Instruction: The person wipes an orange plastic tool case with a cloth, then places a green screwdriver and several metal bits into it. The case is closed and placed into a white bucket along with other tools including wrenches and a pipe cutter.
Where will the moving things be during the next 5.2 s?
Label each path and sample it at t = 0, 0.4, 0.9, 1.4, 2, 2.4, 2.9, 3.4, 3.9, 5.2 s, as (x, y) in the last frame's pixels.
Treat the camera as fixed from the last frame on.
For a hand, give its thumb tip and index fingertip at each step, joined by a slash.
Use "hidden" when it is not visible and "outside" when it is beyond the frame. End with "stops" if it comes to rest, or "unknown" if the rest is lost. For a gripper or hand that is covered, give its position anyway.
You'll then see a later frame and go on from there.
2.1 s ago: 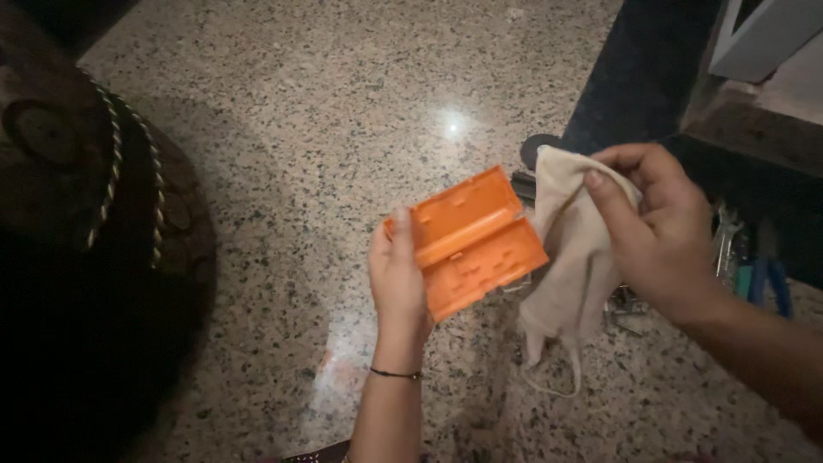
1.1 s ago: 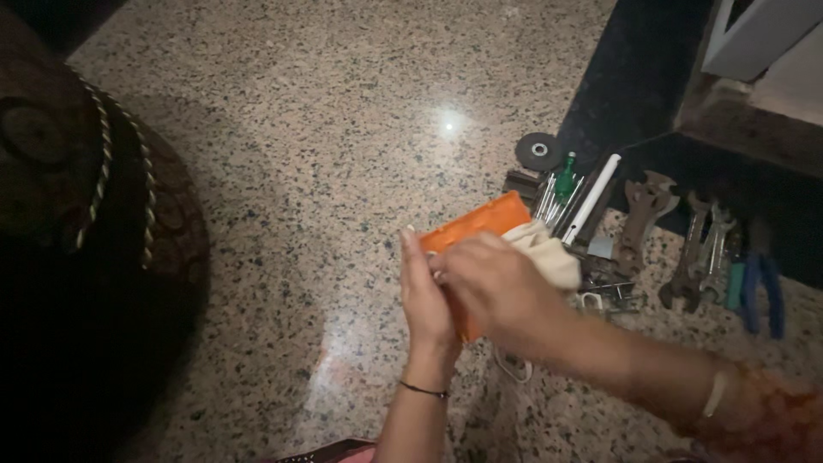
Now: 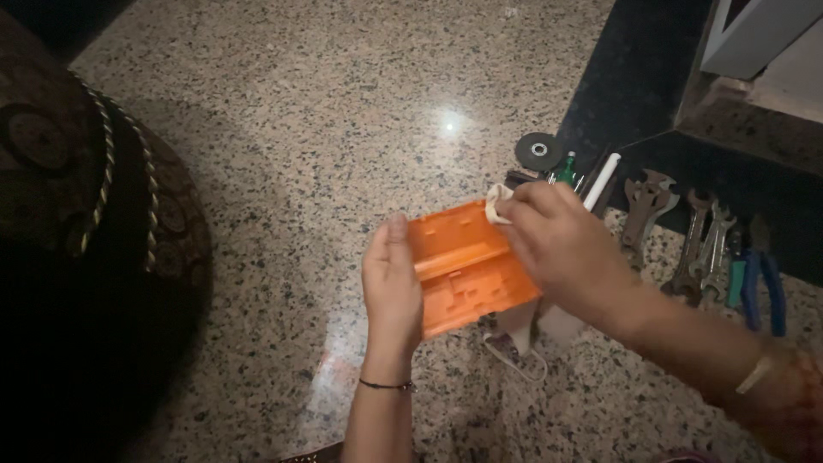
orange plastic tool case: (465, 266) (466, 275) (473, 280) (489, 276) (493, 280) (498, 281) (494, 289) (503, 317) (488, 284) (473, 276)
cream cloth: (530, 322) (533, 334) (489, 220) (531, 228) (564, 294) (568, 296) (503, 240) (496, 251) (493, 236) (552, 288)
left hand: (395, 222)/(421, 231) (400, 233)/(425, 242) (412, 230)/(441, 244) (414, 227)/(443, 237) (426, 219)/(446, 253) (432, 220)/(455, 246) (429, 218)/(469, 239) (449, 226)/(483, 247) (434, 225)/(455, 253) (400, 226)/(424, 250)
right hand: (501, 230)/(498, 209) (505, 251)/(506, 249) (501, 240)/(488, 222) (514, 227)/(516, 214) (529, 231)/(524, 217) (516, 237)/(519, 221) (496, 247)/(488, 227) (469, 257)/(474, 239) (500, 252)/(498, 240) (532, 239)/(511, 214)

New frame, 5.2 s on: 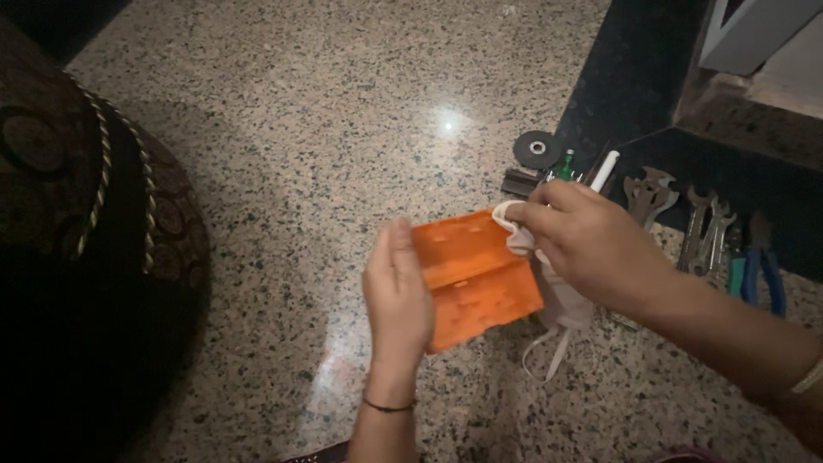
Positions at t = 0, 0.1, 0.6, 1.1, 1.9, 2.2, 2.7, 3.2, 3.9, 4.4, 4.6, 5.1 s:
orange plastic tool case: (473, 274) (468, 275) (474, 278) (477, 271) (485, 281) (488, 279) (491, 287) (455, 257) (468, 239) (452, 224) (429, 239) (419, 232)
cream cloth: (553, 286) (556, 286) (528, 326) (533, 226) (498, 212) (500, 215) (488, 217) (567, 260) (504, 224) (506, 247) (496, 274) (556, 287)
left hand: (399, 224)/(423, 248) (394, 224)/(418, 246) (404, 225)/(430, 246) (401, 219)/(427, 233) (430, 232)/(450, 252) (428, 233)/(450, 252) (437, 225)/(462, 248) (362, 228)/(396, 232) (421, 241)/(454, 221) (403, 251)/(450, 245) (370, 251)/(406, 225) (354, 243)/(388, 214)
right hand: (533, 236)/(511, 212) (529, 236)/(507, 213) (498, 240)/(479, 222) (509, 219)/(511, 205) (491, 248)/(485, 227) (500, 241)/(497, 223) (480, 258)/(469, 236) (575, 198)/(574, 180) (488, 272)/(478, 237) (450, 310)/(448, 304) (493, 325)/(475, 321) (469, 274)/(457, 241)

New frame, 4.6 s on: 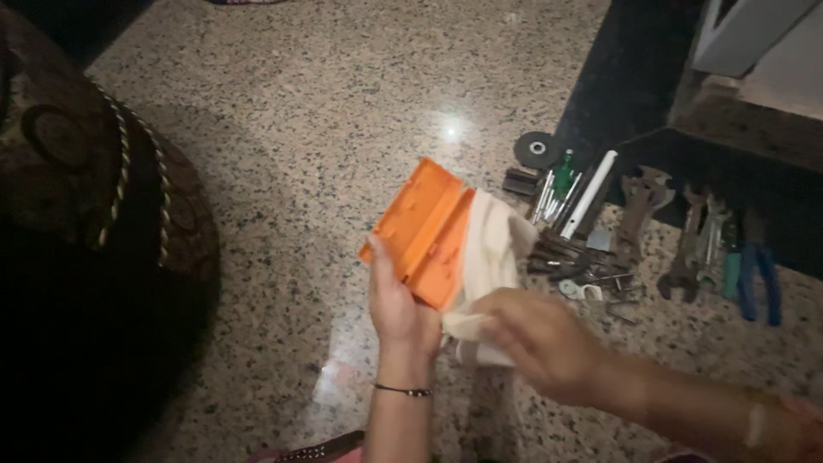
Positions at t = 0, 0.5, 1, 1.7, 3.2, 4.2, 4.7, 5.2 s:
orange plastic tool case: (428, 233) (418, 224) (425, 229) (423, 236) (437, 233) (452, 236) (443, 232) (397, 221)
cream cloth: (491, 264) (551, 278) (483, 307) (476, 308) (473, 333) (481, 324) (479, 322) (485, 331)
left hand: (372, 243)/(406, 219) (356, 234)/(389, 208) (363, 229)/(388, 213) (363, 228)/(388, 217) (386, 219)/(410, 217) (402, 214)/(425, 217) (390, 216)/(413, 214) (327, 217)/(350, 208)
right hand: (488, 311)/(472, 309) (465, 263)/(454, 233) (504, 220)/(490, 220) (457, 255)/(457, 244) (461, 291)/(441, 268) (473, 277)/(478, 265) (472, 273)/(476, 256) (496, 353)/(492, 328)

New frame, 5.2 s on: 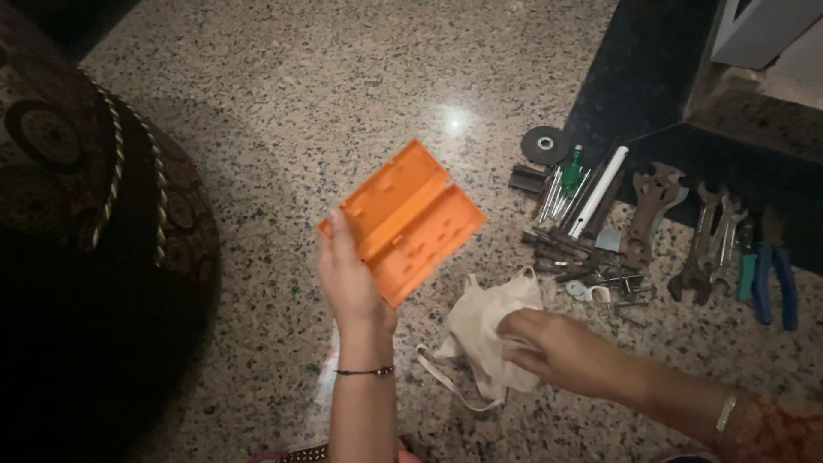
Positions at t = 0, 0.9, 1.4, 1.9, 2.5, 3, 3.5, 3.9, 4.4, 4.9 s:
orange plastic tool case: (404, 221) (450, 258) (534, 233) (516, 276) (449, 226) (463, 244) (485, 236) (476, 239) (476, 236) (479, 228)
cream cloth: (492, 332) (504, 347) (504, 347) (504, 347) (445, 329) (445, 292) stops
green screwdriver: (572, 171) (572, 171) (572, 171) (572, 171) (572, 171) (572, 171) (572, 171) (571, 159) (512, 240) (485, 234)
left hand: (331, 217)/(355, 206) (392, 237)/(404, 232) (459, 240)/(467, 238) (474, 269)/(481, 265) (412, 252)/(412, 232) (419, 245)/(430, 238) (433, 233)/(453, 229) (431, 240)/(447, 236) (431, 236)/(448, 232) (442, 231)/(441, 229)
right hand: (505, 356)/(500, 330) (489, 291)/(446, 258) (567, 231)/(552, 215) (588, 288)/(560, 283) (435, 325)/(426, 296) (561, 243)/(564, 233) (557, 178)/(576, 161) (566, 170)/(585, 159) (522, 255)/(515, 234) (503, 245)/(496, 228)

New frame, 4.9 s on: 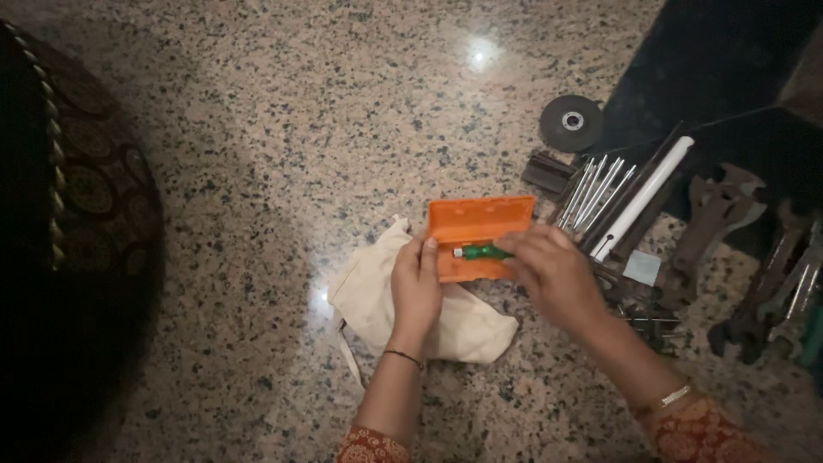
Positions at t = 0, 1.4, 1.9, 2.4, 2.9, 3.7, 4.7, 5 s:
green screwdriver: (484, 252) (485, 247) (484, 246) (513, 232) (496, 240) (477, 242) stops
left hand: (431, 239)/(432, 233) (445, 280)/(453, 246) (447, 276)/(453, 245) (448, 279)/(432, 238) (445, 279)/(441, 241) (444, 278)/(449, 240) (446, 275)/(422, 238) (443, 274)/(420, 241)
right hand: (505, 267)/(498, 244) (507, 259)/(499, 239) (507, 262)/(498, 238) (525, 250)/(523, 224) (520, 255)/(512, 232) (501, 256)/(482, 230) (540, 265)/(540, 245) (610, 221)/(614, 209)

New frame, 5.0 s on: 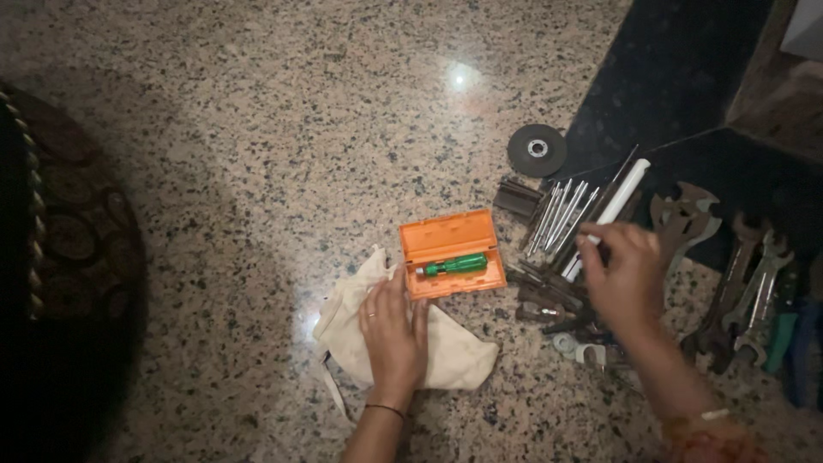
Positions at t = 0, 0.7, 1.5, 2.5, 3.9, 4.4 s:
long metal screwdriver bit: hidden hidden hidden (541, 231) (455, 277) (450, 278)
left hand: (424, 300)/(400, 268) (421, 299)/(402, 274) (418, 298)/(403, 279) (419, 297)/(404, 280) (422, 305)/(420, 276) (425, 306)/(420, 277)
right hand: (581, 242)/(585, 230) (544, 232)/(562, 186) (529, 245)/(567, 187) (558, 221)/(573, 208) (490, 289)/(483, 279) (484, 305)/(477, 284)

